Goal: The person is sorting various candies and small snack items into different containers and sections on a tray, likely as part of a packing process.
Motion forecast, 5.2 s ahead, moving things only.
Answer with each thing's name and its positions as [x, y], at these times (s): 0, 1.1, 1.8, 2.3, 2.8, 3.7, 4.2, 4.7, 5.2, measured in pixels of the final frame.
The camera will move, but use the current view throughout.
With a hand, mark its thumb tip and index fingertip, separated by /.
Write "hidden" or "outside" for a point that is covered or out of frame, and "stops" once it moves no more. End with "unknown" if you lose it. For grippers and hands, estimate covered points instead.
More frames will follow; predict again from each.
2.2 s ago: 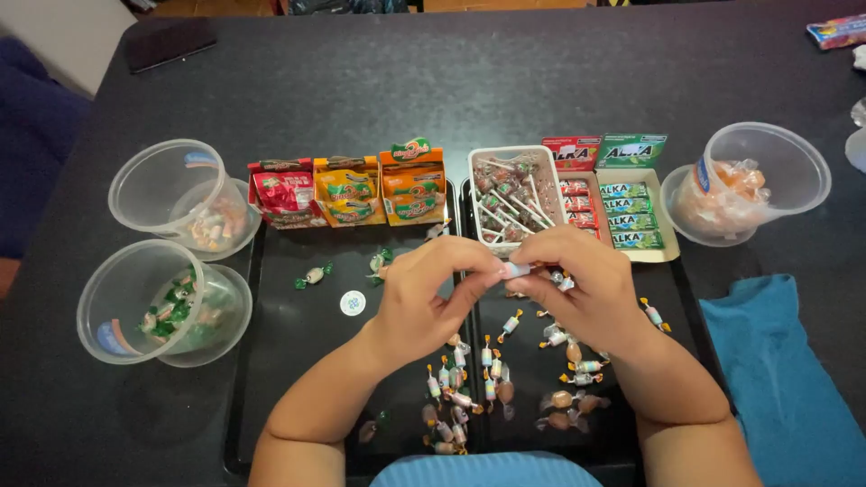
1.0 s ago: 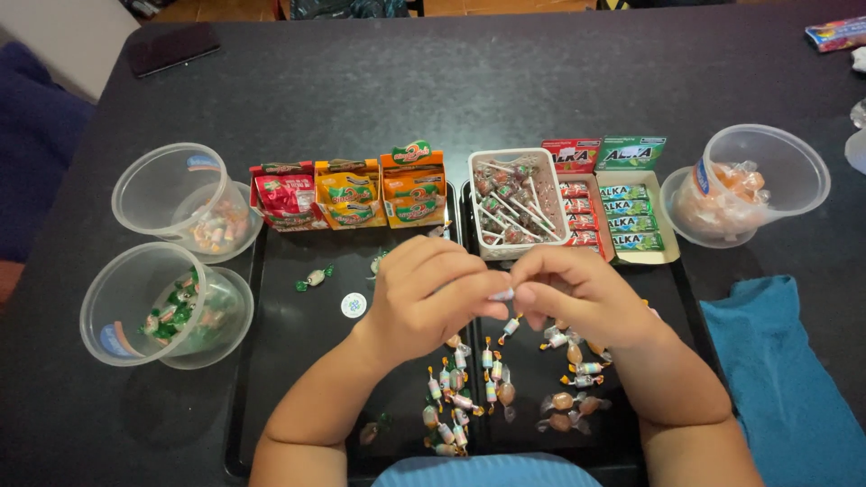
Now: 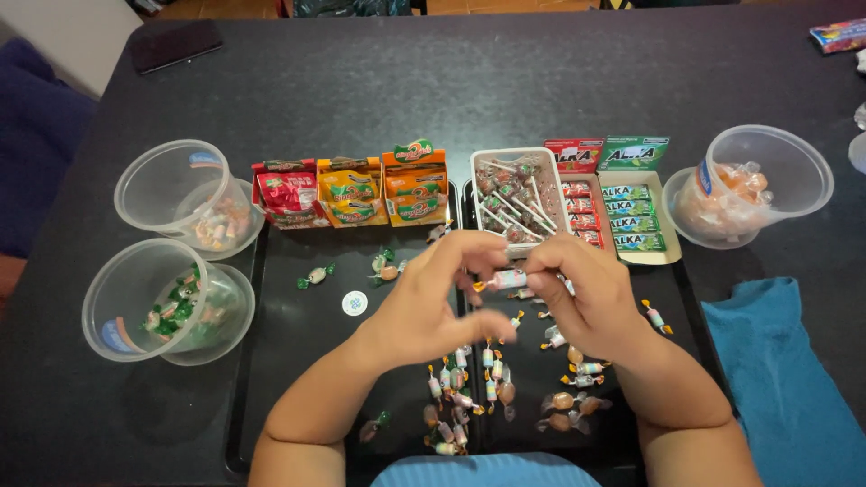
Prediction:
white candy with orange wrapper ends: [507, 280] [216, 268] hidden hidden hidden hidden hidden hidden hidden
orange candy in clear wrapper: [388, 273] [388, 273] [388, 273] [388, 273] [437, 276] [533, 280] [517, 285] [524, 322] [520, 295]
left hand: [518, 333]/[505, 248] [223, 282]/[210, 261] [200, 189]/[210, 179] [396, 317]/[406, 289] [392, 290]/[396, 269] [514, 282]/[526, 273] [504, 283]/[505, 278] [519, 331]/[509, 343] [517, 328]/[535, 299]
right hand: [532, 273]/[524, 277] [502, 292]/[505, 282] [504, 294]/[511, 283] [502, 293]/[497, 283] [506, 295]/[502, 281] [514, 303]/[512, 268] [504, 293]/[506, 276] [517, 296]/[527, 340] [536, 296]/[512, 262]

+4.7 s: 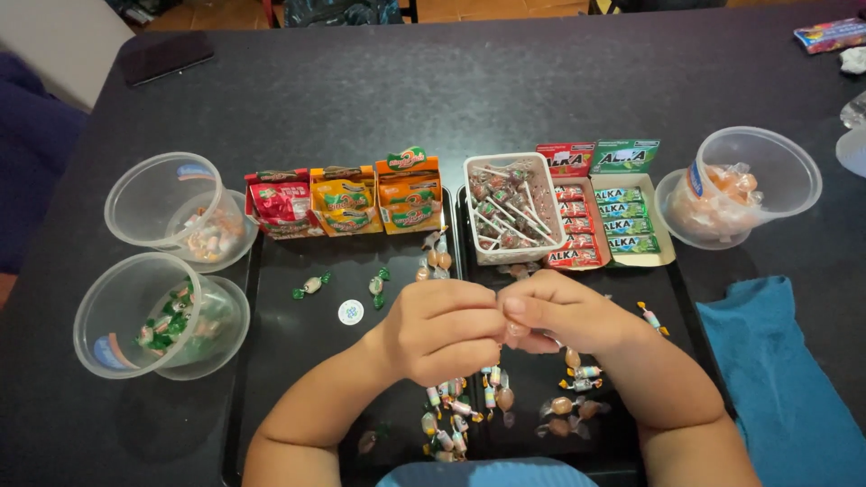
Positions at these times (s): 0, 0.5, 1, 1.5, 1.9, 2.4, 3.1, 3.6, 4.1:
orange candy in clear wrapper: [516, 329] [511, 302] [490, 285] [429, 274] [425, 353] hidden hidden hidden hidden
left hand: [511, 338]/[502, 350] [509, 335]/[526, 305] [500, 290]/[502, 280] [439, 279]/[444, 266] [452, 364]/[433, 365] [435, 402]/[452, 376] [469, 340]/[485, 341] [495, 275]/[483, 250] [492, 278]/[494, 281]
right hand: [510, 302]/[521, 345] [528, 301]/[504, 268] [511, 294]/[505, 242] [501, 274]/[504, 229] [457, 353]/[426, 345] [761, 164]/[779, 138] [533, 356]/[519, 279] [494, 293]/[494, 268] [521, 261]/[517, 299]

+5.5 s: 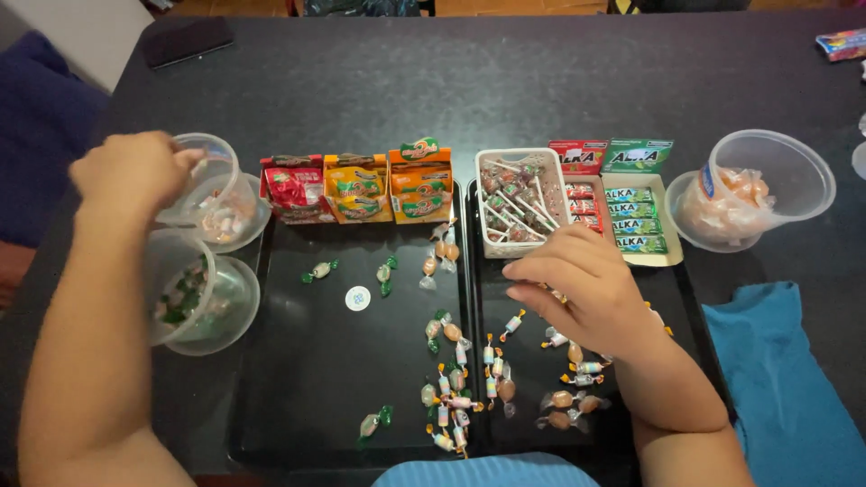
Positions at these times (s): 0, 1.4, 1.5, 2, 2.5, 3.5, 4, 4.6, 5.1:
orange candy in clear wrapper: [429, 266] hidden hidden [528, 268] [525, 258] [511, 266] [525, 267] hidden hidden
left hand: [204, 151]/[176, 159] [435, 289]/[432, 281] [440, 293]/[436, 276] [522, 262]/[541, 250] [510, 266]/[521, 261] [508, 244]/[513, 255] [521, 273]/[519, 283] [525, 385]/[560, 365] [578, 393]/[618, 386]
right hand: [510, 287]/[511, 275] [525, 280]/[521, 268] [523, 279]/[517, 266] [523, 273]/[517, 244] [528, 266]/[521, 250] [524, 277]/[512, 284] [534, 266]/[524, 255] [801, 146]/[814, 128] [769, 132]/[774, 117]

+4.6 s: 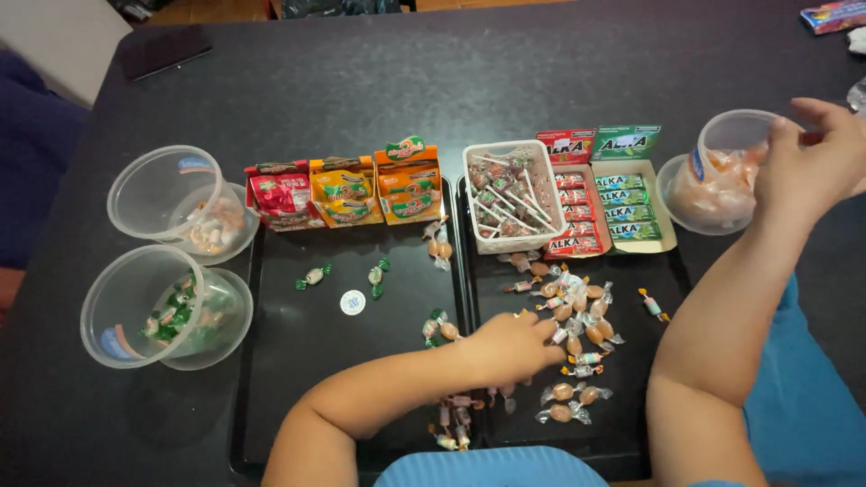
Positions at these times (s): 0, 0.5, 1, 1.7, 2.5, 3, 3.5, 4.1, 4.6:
orange candy in clear wrapper: hidden hidden hidden [489, 240] [491, 226] [488, 269] [498, 267] [509, 240] [585, 152]
left hand: [521, 377]/[555, 355] [573, 382]/[612, 373] [522, 352]/[558, 344] [494, 232]/[478, 179] [488, 228]/[478, 230] [492, 253]/[486, 273] [498, 242]/[511, 265] [497, 248]/[512, 245] [525, 286]/[537, 265]
right hand: [782, 122]/[795, 103] [748, 110]/[751, 94] [704, 126]/[710, 115] [489, 256]/[484, 215] [501, 238]/[499, 223] [497, 263]/[499, 273] [522, 271]/[500, 270] [520, 242]/[523, 218] [623, 157]/[613, 162]

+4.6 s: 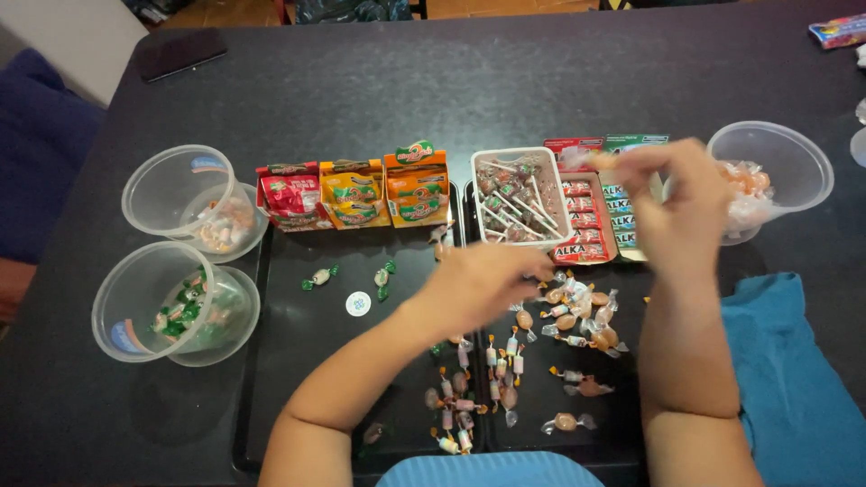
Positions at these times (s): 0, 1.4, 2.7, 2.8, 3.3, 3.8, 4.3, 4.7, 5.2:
bunch of green, white and orange wrapped candies: [456, 392] [452, 374] [433, 292] [433, 292] [423, 269] [429, 282] stops
bunch of mostly orange wrapped candies: [568, 322] [548, 321] [513, 294] [514, 296] [512, 287] [516, 288] [521, 284] [516, 298] [516, 298]
left hand: [533, 291]/[545, 270] [444, 448]/[473, 425] [414, 457]/[448, 411] [434, 425]/[461, 375] [460, 307]/[463, 284] [503, 458]/[535, 441] [490, 336]/[484, 321] [398, 369]/[410, 317] [351, 322]/[317, 272]
right hand: [633, 166]/[623, 170] [571, 423]/[559, 335] [547, 421]/[510, 363] [531, 398]/[503, 342] [499, 311]/[495, 291] [493, 366]/[480, 318] [505, 319]/[489, 297] [540, 389]/[512, 311] [594, 349]/[604, 288]

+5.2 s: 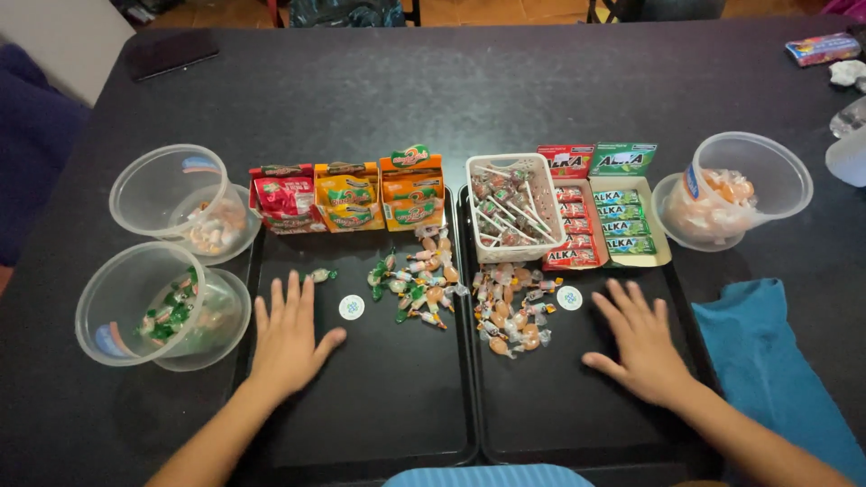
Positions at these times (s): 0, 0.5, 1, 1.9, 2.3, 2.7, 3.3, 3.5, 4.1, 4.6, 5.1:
bunch of green, white and orange wrapped candies: [422, 284] [427, 280] [431, 281] [415, 275] [405, 272] stops
bunch of mostly orange wrapped candies: [513, 306] [499, 295] [502, 299] [521, 317] stops
orange candy in clear wrapper: hidden hidden hidden [521, 252] [519, 285] [525, 289] [522, 288] [575, 238] [734, 169] stops
left hand: [342, 331]/[307, 280] [439, 322]/[439, 288] [442, 321]/[437, 288] [501, 252]/[508, 257] [516, 294]/[511, 287] [514, 288]/[500, 289] [512, 290]/[504, 307] [513, 281]/[526, 258] [522, 347]/[528, 346] [543, 345]/[549, 323] [507, 282]/[509, 281]
right hand: [586, 358]/[596, 297] [490, 323]/[483, 302] [509, 298]/[498, 284] [563, 256]/[507, 239] [542, 291]/[520, 280] [552, 299]/[529, 293] [534, 282]/[539, 285] [591, 231]/[588, 237] [747, 154]/[769, 127] [607, 207]/[614, 183] [527, 308]/[515, 254]

